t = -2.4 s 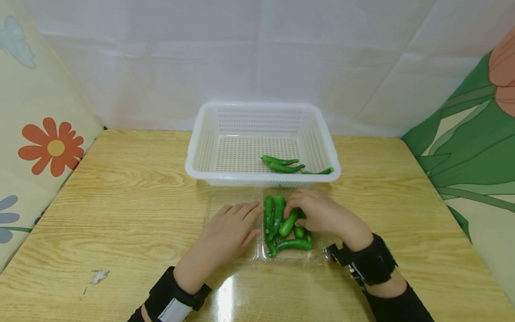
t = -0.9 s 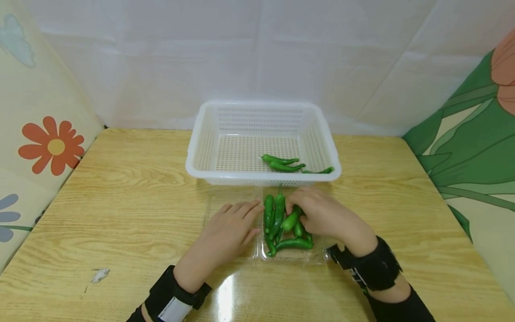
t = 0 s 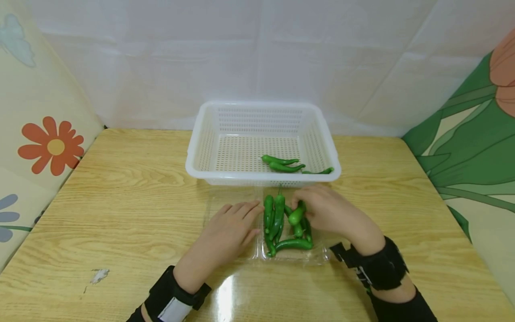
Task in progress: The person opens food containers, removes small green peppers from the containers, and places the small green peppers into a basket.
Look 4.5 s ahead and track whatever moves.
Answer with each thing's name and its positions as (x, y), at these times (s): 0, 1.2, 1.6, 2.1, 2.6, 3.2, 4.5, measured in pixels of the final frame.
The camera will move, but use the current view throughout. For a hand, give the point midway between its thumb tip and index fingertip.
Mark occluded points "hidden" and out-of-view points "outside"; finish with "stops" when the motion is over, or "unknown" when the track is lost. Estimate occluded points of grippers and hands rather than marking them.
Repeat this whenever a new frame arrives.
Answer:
small green pepper: (298, 214) (295, 214) (292, 212) (287, 205) (287, 192) (289, 187) (300, 179)
right hand: (314, 213) (310, 213) (307, 212) (302, 205) (303, 193) (306, 187) (316, 180)

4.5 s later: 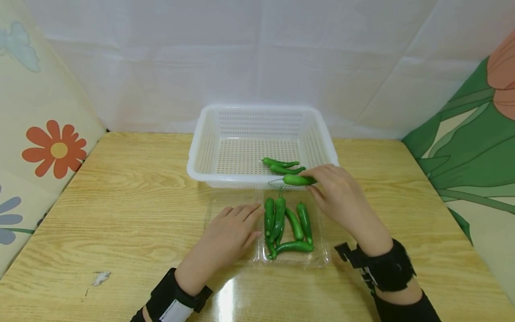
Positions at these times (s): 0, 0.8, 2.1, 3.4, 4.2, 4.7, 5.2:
small green pepper: (300, 181) (305, 174) (309, 168) (307, 170) stops
right hand: (316, 182) (321, 177) (324, 170) stops

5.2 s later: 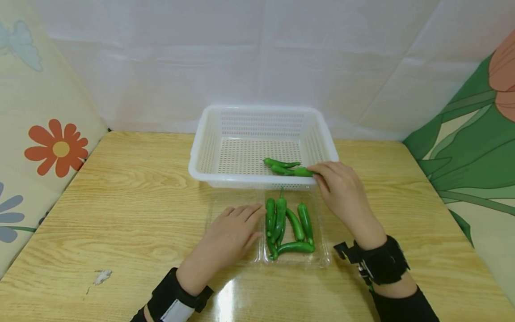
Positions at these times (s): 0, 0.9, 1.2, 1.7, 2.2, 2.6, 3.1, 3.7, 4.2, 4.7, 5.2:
right hand: (323, 173) (323, 172) (321, 175) (313, 180) (309, 183) (306, 186) (299, 196) (296, 203) (296, 207) (298, 210) (300, 211)

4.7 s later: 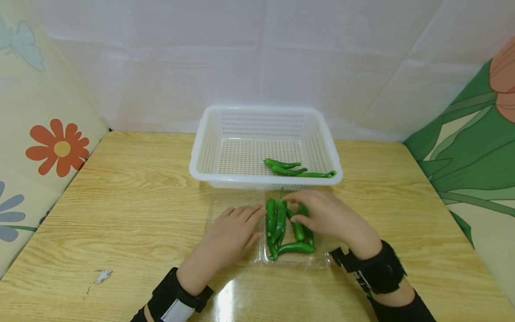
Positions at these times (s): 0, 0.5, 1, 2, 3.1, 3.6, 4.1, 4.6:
small curved green pepper: (296, 225) (296, 225) (296, 225) (295, 223) (296, 221) (297, 219) (296, 217) (298, 211)
right hand: (299, 211) (301, 211) (302, 216) (300, 219) (299, 223) (298, 221) (299, 216) (304, 217)

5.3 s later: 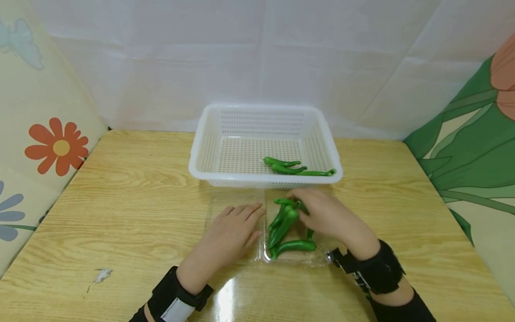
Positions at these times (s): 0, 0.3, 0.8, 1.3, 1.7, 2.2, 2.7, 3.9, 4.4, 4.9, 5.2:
small curved green pepper: (294, 204) (295, 200) (298, 194) (297, 190) (295, 187) (296, 180) (304, 172) (318, 164) (317, 167) (316, 169) (315, 171)
right hand: (303, 207) (301, 203) (303, 194) (302, 191) (303, 188) (307, 180) (316, 173) (332, 166) stops

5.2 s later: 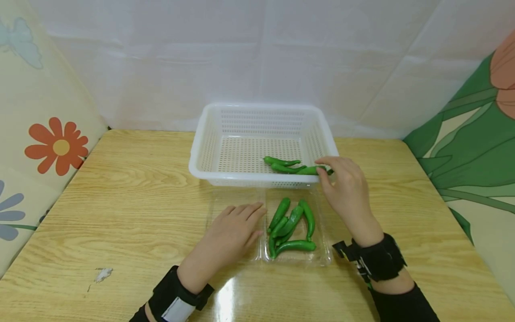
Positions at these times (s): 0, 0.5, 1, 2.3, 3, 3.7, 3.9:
right hand: (329, 166) (328, 165) (321, 170) (300, 214) (300, 229) (301, 225) (300, 224)

